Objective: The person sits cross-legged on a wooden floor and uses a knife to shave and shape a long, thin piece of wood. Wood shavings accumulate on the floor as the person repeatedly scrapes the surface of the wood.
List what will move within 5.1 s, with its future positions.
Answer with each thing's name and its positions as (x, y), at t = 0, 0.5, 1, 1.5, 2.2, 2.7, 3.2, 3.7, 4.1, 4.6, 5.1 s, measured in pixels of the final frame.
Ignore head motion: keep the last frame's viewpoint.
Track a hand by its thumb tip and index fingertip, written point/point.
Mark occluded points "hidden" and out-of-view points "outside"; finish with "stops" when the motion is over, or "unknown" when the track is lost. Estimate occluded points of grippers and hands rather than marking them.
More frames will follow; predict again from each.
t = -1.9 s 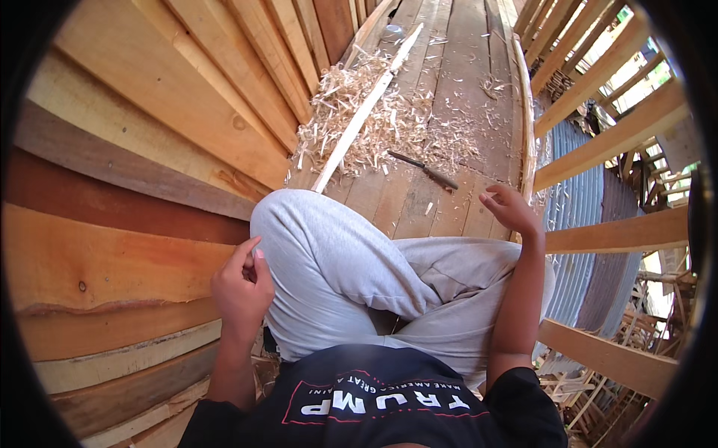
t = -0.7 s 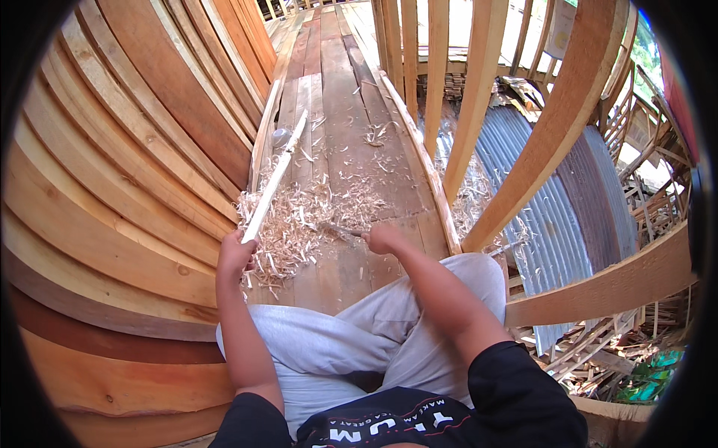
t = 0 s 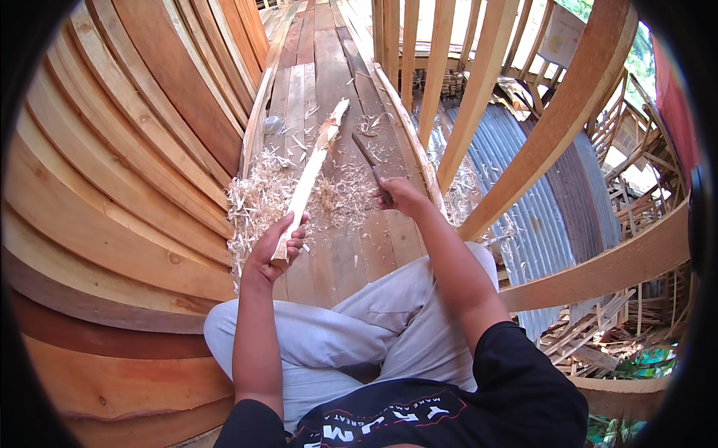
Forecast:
long pale wooden stick: (313, 167) (275, 168) (244, 168) (242, 172) (249, 176) (252, 179) (255, 181) (252, 182) (252, 181) (241, 175) (226, 169)
knife with dark handle: (372, 167) (382, 193) (349, 192) (317, 213) (356, 218) (356, 227) (374, 231) (351, 241) (326, 267) (343, 225) (360, 181)
left hand: (290, 214)/(306, 220) (276, 215)/(283, 215) (254, 214)/(264, 210) (253, 214)/(261, 211) (257, 213)/(269, 212) (260, 215)/(272, 214) (261, 214)/(274, 214) (261, 214)/(268, 215) (259, 213)/(270, 213) (251, 209)/(263, 207) (239, 205)/(252, 199)
right hand: (378, 179)/(375, 186) (381, 211)/(389, 205) (353, 214)/(359, 204) (326, 235)/(328, 225) (361, 235)/(366, 232) (362, 234)/(369, 244) (376, 246)/(380, 247) (352, 247)/(356, 247) (333, 273)/(339, 274) (369, 216)/(375, 217) (379, 190)/(379, 186)

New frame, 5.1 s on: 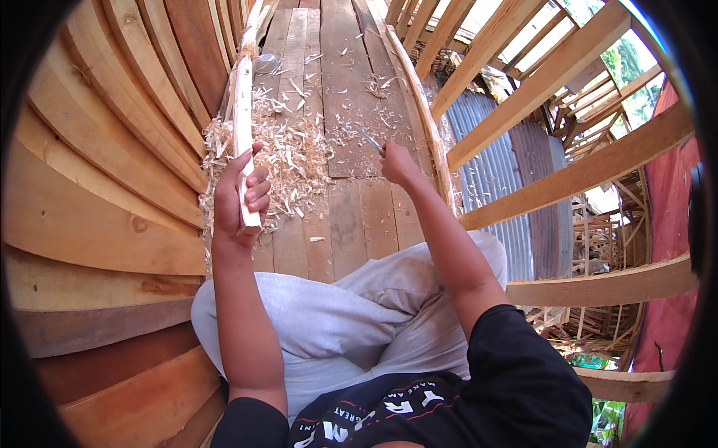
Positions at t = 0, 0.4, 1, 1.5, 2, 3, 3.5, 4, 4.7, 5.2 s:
long pale wooden stick: (243, 99) (248, 93) (257, 93) (246, 93) (253, 93) (257, 90) (251, 92) (252, 89) (247, 89) (241, 98)
knife with dark handle: (376, 146) (419, 141) (352, 139) (359, 139) (390, 99) (412, 92) (341, 127) (378, 88) (318, 115) (336, 159)
left hand: (245, 153)/(260, 146) (236, 148)/(264, 142) (226, 152)/(266, 145) (218, 152)/(262, 143) (222, 148)/(270, 141) (222, 142)/(274, 135) (216, 142)/(268, 135) (220, 141)/(271, 130) (216, 140)/(268, 131) (214, 157)/(262, 148)
right hand: (388, 159)/(386, 154) (420, 159)/(423, 153) (364, 160)/(358, 151) (373, 157)/(368, 154) (399, 113)/(396, 100) (408, 106)/(408, 97) (352, 134)/(341, 124) (380, 93)/(377, 89) (330, 121)/(325, 120) (344, 174)/(338, 160)

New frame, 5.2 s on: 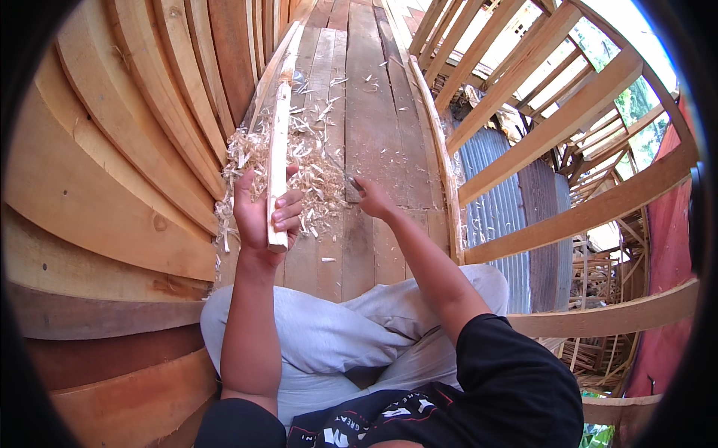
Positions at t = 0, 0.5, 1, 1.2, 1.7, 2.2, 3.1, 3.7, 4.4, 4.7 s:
long pale wooden stick: (282, 116) (286, 116) (284, 115) (287, 117) (288, 118) (287, 119) (277, 124) (271, 129) (260, 135) (265, 137)
knife with dark handle: (356, 185) (365, 192) (378, 200) (424, 193) (415, 205) (409, 223) (388, 233) (361, 214) (359, 219) (352, 268)
left hand: (248, 169)/(296, 168) (251, 168)/(300, 170) (248, 167)/(299, 168) (248, 169)/(300, 169) (249, 167)/(301, 168) (250, 168)/(303, 168) (242, 167)/(294, 167) (238, 166)/(288, 166) (230, 160)/(281, 160) (234, 161)/(286, 160)
right hand: (361, 200)/(357, 186) (370, 205)/(368, 192) (393, 219)/(389, 211) (418, 200)/(419, 192) (406, 228)/(406, 223) (389, 245)/(393, 239) (374, 257)/(376, 243) (385, 229)/(379, 224) (373, 221)/(368, 212) (367, 257)/(361, 252)

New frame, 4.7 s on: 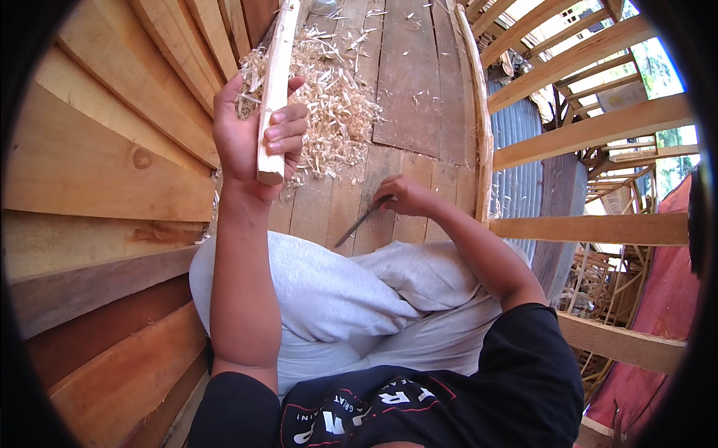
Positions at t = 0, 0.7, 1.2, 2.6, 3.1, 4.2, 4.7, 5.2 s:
long pale wooden stick: (282, 49) (292, 47) (297, 46) (297, 39) (297, 27) (308, 25) (309, 20) (279, 12)
knife with dark handle: (365, 216) (436, 187) (452, 183) (439, 171) (460, 137) (425, 118) (437, 126) (432, 131)
left hand: (236, 77)/(306, 80) (236, 79)/(309, 84) (244, 80)/(311, 86) (237, 79)/(308, 84) (237, 78)/(308, 81) (243, 77)/(318, 80) (244, 71)/(318, 75) (216, 74)/(295, 68)
right hand: (383, 206)/(377, 200) (438, 177)/(432, 168) (455, 172)/(448, 163) (439, 169)/(436, 160) (431, 147)/(432, 147) (412, 141)/(412, 131) (412, 150)/(421, 140) (345, 101)/(355, 97)

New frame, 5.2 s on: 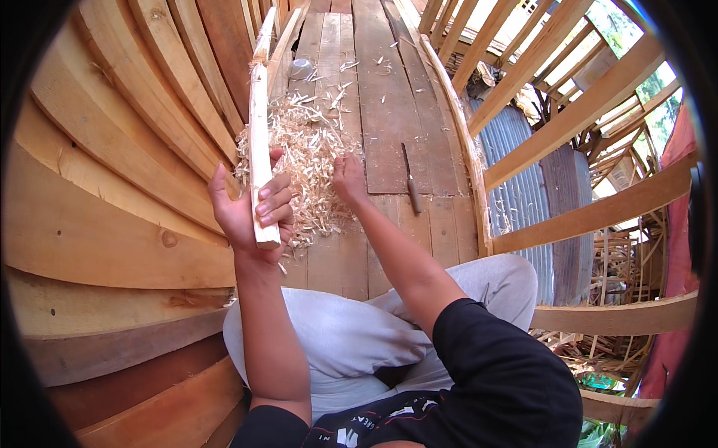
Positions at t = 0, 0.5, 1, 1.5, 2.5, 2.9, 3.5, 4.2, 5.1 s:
knife with dark handle: (409, 179) (409, 179) (409, 179) (409, 179) (409, 179) (409, 179) (409, 179) (409, 179) (403, 163)
pile of wood shavings: (303, 166) (279, 150) (289, 158) (289, 165) (297, 159) stops
right hand: (338, 159)/(346, 152) (290, 169)/(299, 157) (312, 187)/(322, 176) (335, 214)/(348, 200) (333, 172)/(350, 153) (355, 140)/(365, 120) (328, 136)/(328, 127) (364, 241)/(373, 233) (394, 135)/(389, 139)

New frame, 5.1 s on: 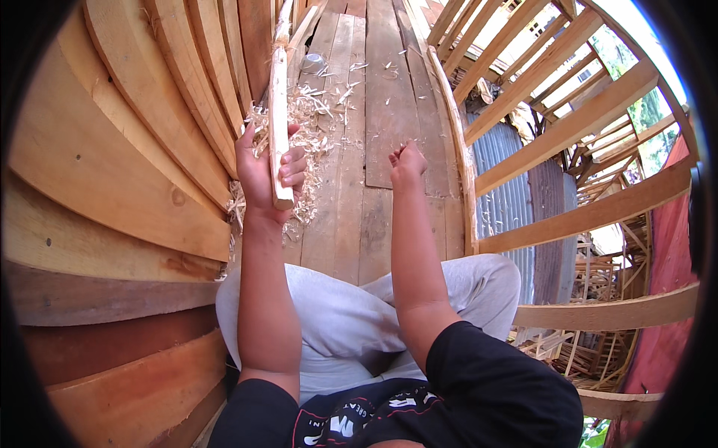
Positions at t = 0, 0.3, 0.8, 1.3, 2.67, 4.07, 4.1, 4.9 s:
long pale wooden stick: (278, 84) (281, 85) (357, 102) (409, 148) stops
knife with dark handle: (402, 157) (399, 153) (428, 160) (460, 175) (407, 187) (414, 173) (412, 171) (411, 166)
left hand: (249, 127)/(300, 128) (252, 130)/(299, 132) (313, 141)/(350, 157) (350, 175)/(389, 198) (365, 195)/(385, 212) (364, 197)/(374, 220) stops
right hand: (393, 133)/(388, 137) (391, 165)/(402, 165) (423, 174)/(427, 175) (430, 173)/(427, 175) (399, 182)/(402, 203) (404, 177)/(401, 194) (406, 176)/(403, 193) (407, 173)/(405, 190)

